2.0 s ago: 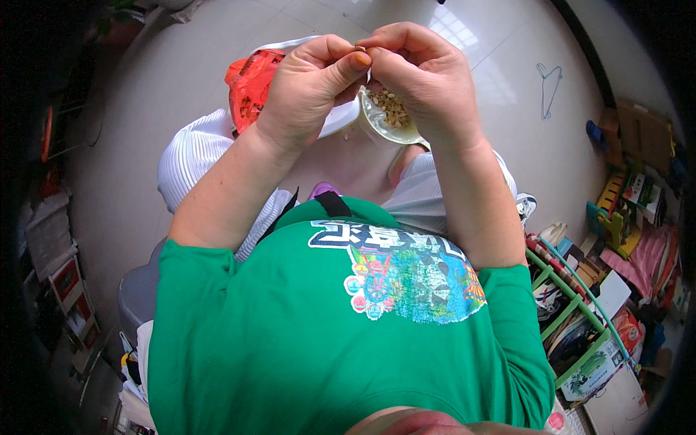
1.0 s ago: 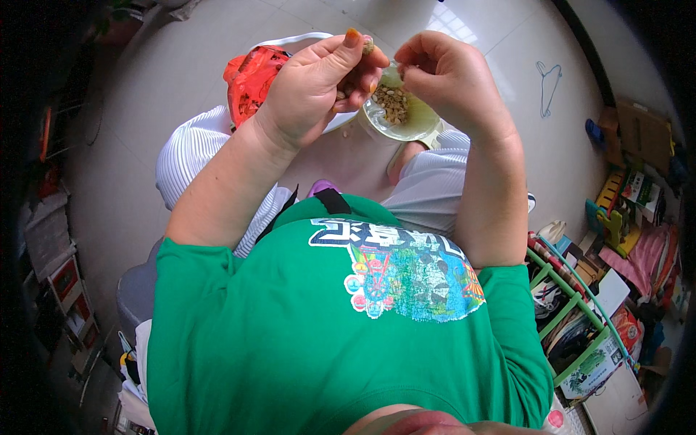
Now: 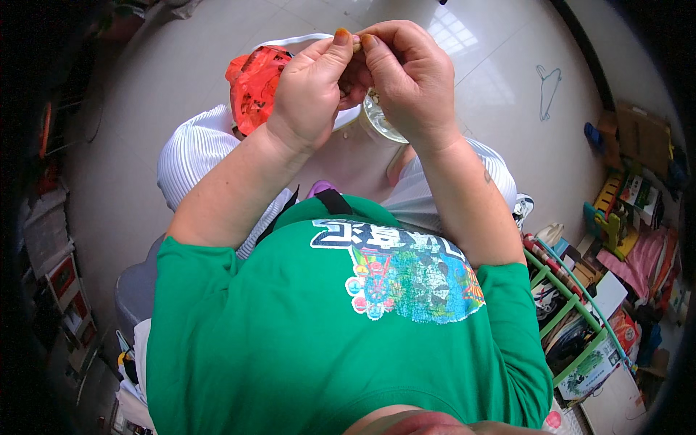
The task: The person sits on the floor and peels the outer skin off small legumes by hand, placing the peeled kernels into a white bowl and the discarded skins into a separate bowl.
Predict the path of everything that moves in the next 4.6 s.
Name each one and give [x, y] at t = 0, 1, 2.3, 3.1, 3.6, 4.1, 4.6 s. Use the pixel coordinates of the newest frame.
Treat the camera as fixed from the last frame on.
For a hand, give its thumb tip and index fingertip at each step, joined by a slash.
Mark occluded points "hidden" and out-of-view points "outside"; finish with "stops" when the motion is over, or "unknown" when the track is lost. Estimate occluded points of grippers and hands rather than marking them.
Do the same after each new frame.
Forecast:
peanut pod: [357, 46] [380, 59] hidden hidden hidden hidden hidden
peanut kernel: hidden hidden [383, 50] [350, 39] stops
peanut pod: hidden hidden [337, 86] [308, 85] [310, 84] stops
left hand: [348, 33]/[376, 56] [371, 53]/[388, 69] [364, 45]/[383, 55] [324, 37]/[349, 46] [333, 47]/[353, 51] [334, 45]/[359, 47] [332, 43]/[353, 53]
right hand: [368, 44]/[361, 41] [390, 59]/[383, 49] [380, 64]/[381, 46] [356, 47]/[350, 31] [357, 55]/[354, 44] [363, 51]/[357, 41] [363, 55]/[357, 45]

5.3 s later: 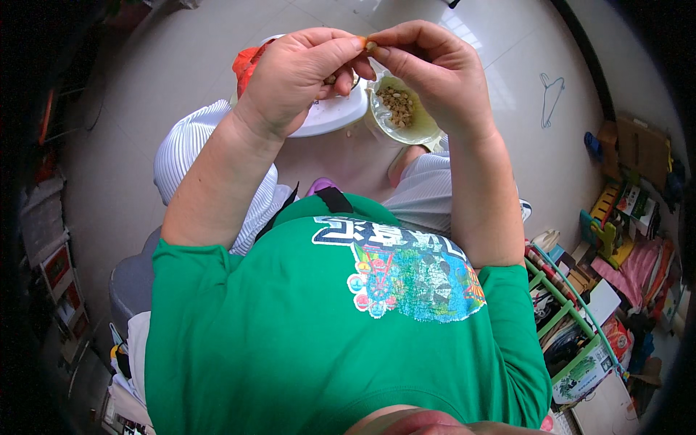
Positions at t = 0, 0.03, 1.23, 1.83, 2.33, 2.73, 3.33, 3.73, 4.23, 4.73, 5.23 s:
peanut kernel: [371, 46] [371, 46] [367, 39] [362, 40] [365, 33] [368, 32] [365, 39] [373, 34] stops
left hand: [350, 39]/[368, 50] [349, 38]/[367, 50] [345, 34]/[365, 41] [341, 35]/[359, 41] [354, 39]/[366, 39] [353, 37]/[365, 38] [349, 38]/[363, 41] [351, 34]/[369, 43] [346, 33]/[368, 40] stops
right hand: [383, 52]/[376, 42] [383, 52]/[376, 41] [389, 40]/[371, 33] [378, 41]/[361, 29] [383, 38]/[366, 26] [387, 36]/[368, 26] [379, 45]/[370, 33] [385, 41]/[371, 28] stops

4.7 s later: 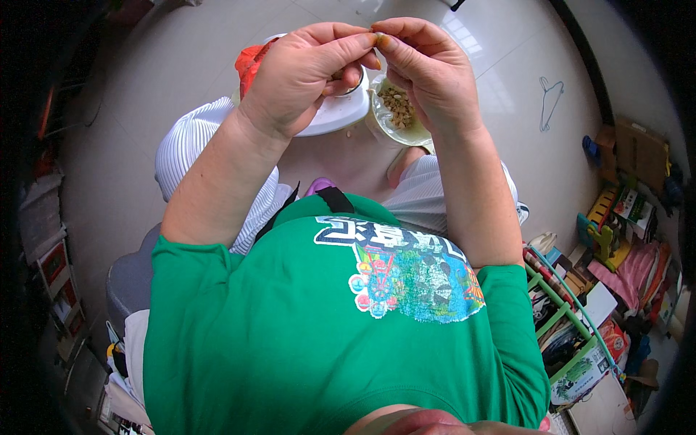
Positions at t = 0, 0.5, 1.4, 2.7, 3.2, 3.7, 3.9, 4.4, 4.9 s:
peanut kernel: hidden hidden hidden hidden hidden hidden hidden [433, 56] [405, 44]
left hand: [355, 33]/[377, 39] [356, 34]/[377, 36] [356, 31]/[378, 33] [365, 40]/[380, 39] [346, 30]/[350, 29] [347, 20]/[350, 24] [384, 62]/[387, 64] [400, 71]/[402, 59] [371, 39]/[383, 39]
right hand: [393, 43]/[379, 28] [393, 42]/[377, 29] [395, 43]/[384, 30] [400, 41]/[381, 34] [397, 32]/[376, 43] [376, 41]/[377, 40] [426, 17]/[414, 19] [463, 11]/[426, 16] [419, 11]/[386, 8]

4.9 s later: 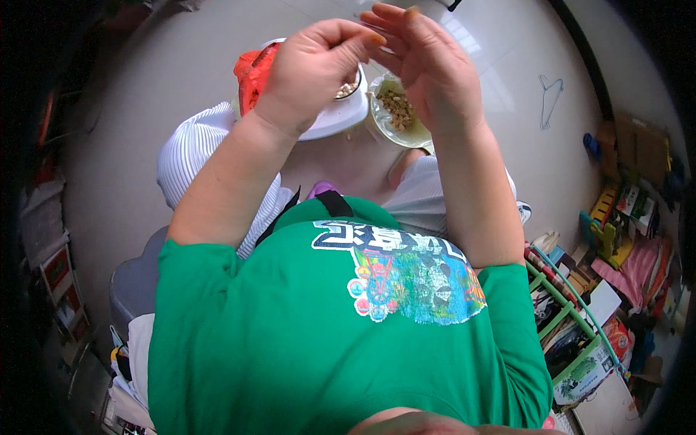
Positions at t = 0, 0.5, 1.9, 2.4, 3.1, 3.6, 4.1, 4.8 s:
peanut kernel: [400, 45] [361, 33] [361, 42] [369, 45] [372, 55] [368, 67] [367, 50] [370, 50]
left hand: [365, 41]/[378, 40] [341, 23]/[359, 44] [347, 26]/[364, 56] [356, 42]/[369, 54] [367, 71]/[369, 66] [361, 74]/[361, 69] [364, 56]/[372, 62] [359, 51]/[375, 59]
right hand: [411, 11]/[379, 9] [372, 47]/[368, 33] [372, 48]/[363, 38] [378, 47]/[371, 44] [388, 58]/[379, 53] [379, 64]/[374, 65] [385, 59]/[374, 48] [387, 57]/[375, 49]

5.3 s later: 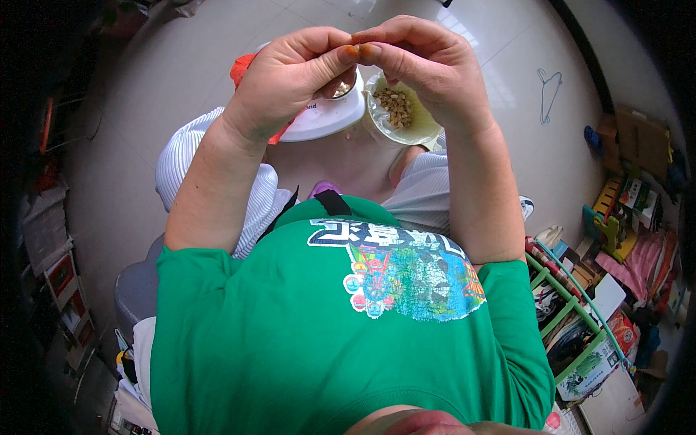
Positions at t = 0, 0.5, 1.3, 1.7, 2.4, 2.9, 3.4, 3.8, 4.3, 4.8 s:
peanut pod: hidden hidden hidden hidden hidden hidden hidden [326, 63] [354, 38] [344, 34]
left hand: [345, 53]/[367, 53] [353, 52]/[369, 56] [350, 48]/[363, 40] [350, 52]/[358, 41] [348, 46]/[367, 37] [343, 49]/[349, 44] [341, 45]/[351, 45] [299, 12]/[340, 21] [332, 26]/[353, 41] [325, 22]/[346, 46]
right hand: [376, 53]/[362, 41] [375, 49]/[362, 42] [381, 38]/[374, 34] [372, 49]/[368, 41] [371, 43]/[371, 40] [404, 53]/[400, 46] [439, 62]/[429, 52] [350, 68]/[348, 44] [353, 48]/[357, 35] [354, 51]/[357, 29]

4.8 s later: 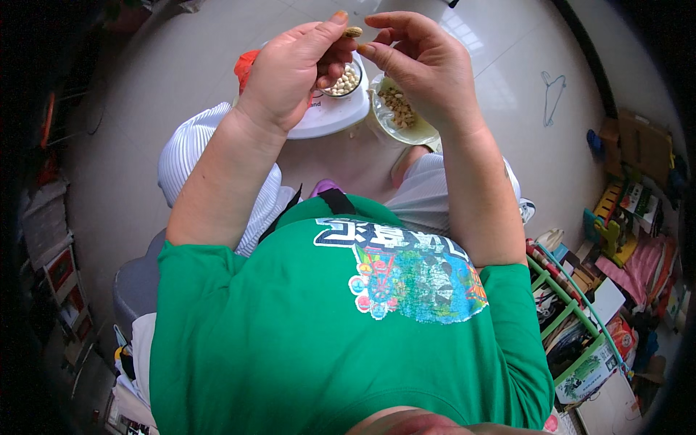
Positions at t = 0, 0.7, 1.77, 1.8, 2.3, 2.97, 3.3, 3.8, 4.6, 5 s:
peanut pod: [353, 32] [363, 26] [367, 43] [367, 43] [372, 29] [376, 39] [383, 37] [380, 41] [370, 38] [369, 30]
left hand: [335, 19]/[355, 43] [350, 34]/[361, 21] [372, 57]/[377, 26] [371, 59]/[378, 28] [367, 43]/[381, 44] [369, 46]/[381, 57] [372, 38]/[387, 58] [378, 52]/[381, 62] [362, 38]/[389, 55] [347, 26]/[375, 51]
right hand: [363, 49]/[367, 27] [382, 32]/[361, 32] [382, 47]/[366, 38] [383, 47]/[367, 39] [393, 36]/[374, 23] [381, 46]/[369, 37] [396, 46]/[379, 37] [388, 47]/[371, 40] [383, 38]/[370, 34] [401, 33]/[380, 27]

